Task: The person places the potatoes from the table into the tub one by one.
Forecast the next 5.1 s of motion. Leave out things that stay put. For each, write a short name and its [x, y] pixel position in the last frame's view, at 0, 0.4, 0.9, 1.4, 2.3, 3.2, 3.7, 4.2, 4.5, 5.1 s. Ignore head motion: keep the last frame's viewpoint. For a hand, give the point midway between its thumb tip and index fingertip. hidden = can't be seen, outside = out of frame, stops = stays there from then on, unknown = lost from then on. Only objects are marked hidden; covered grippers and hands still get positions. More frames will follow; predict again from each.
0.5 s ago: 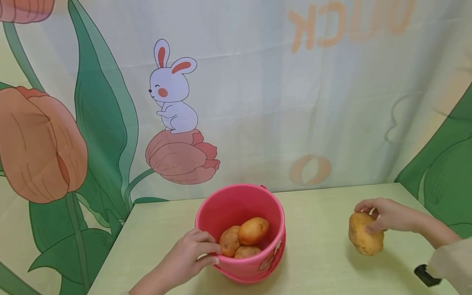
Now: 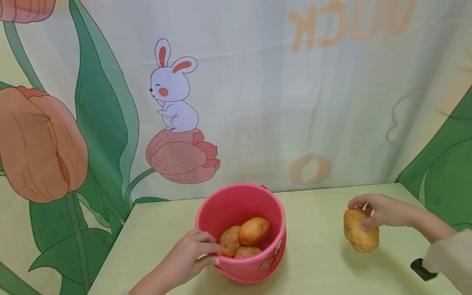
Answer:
large yellow potato: [361, 230] [354, 228] [346, 218] [340, 212] [324, 203] [307, 198] [292, 196] [277, 198] [272, 203] [265, 210]
right hand: [344, 212] [337, 211] [331, 203] [325, 198] [311, 190] [295, 186] [281, 186] [269, 188] [264, 193] [257, 201]

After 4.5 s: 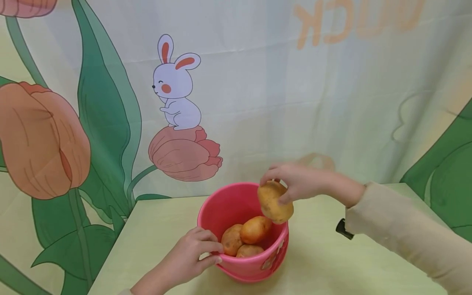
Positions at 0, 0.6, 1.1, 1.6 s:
large yellow potato: [275, 202] [268, 210] [264, 216] [262, 225]
right hand: [267, 192] [259, 200] [256, 208] [255, 217]

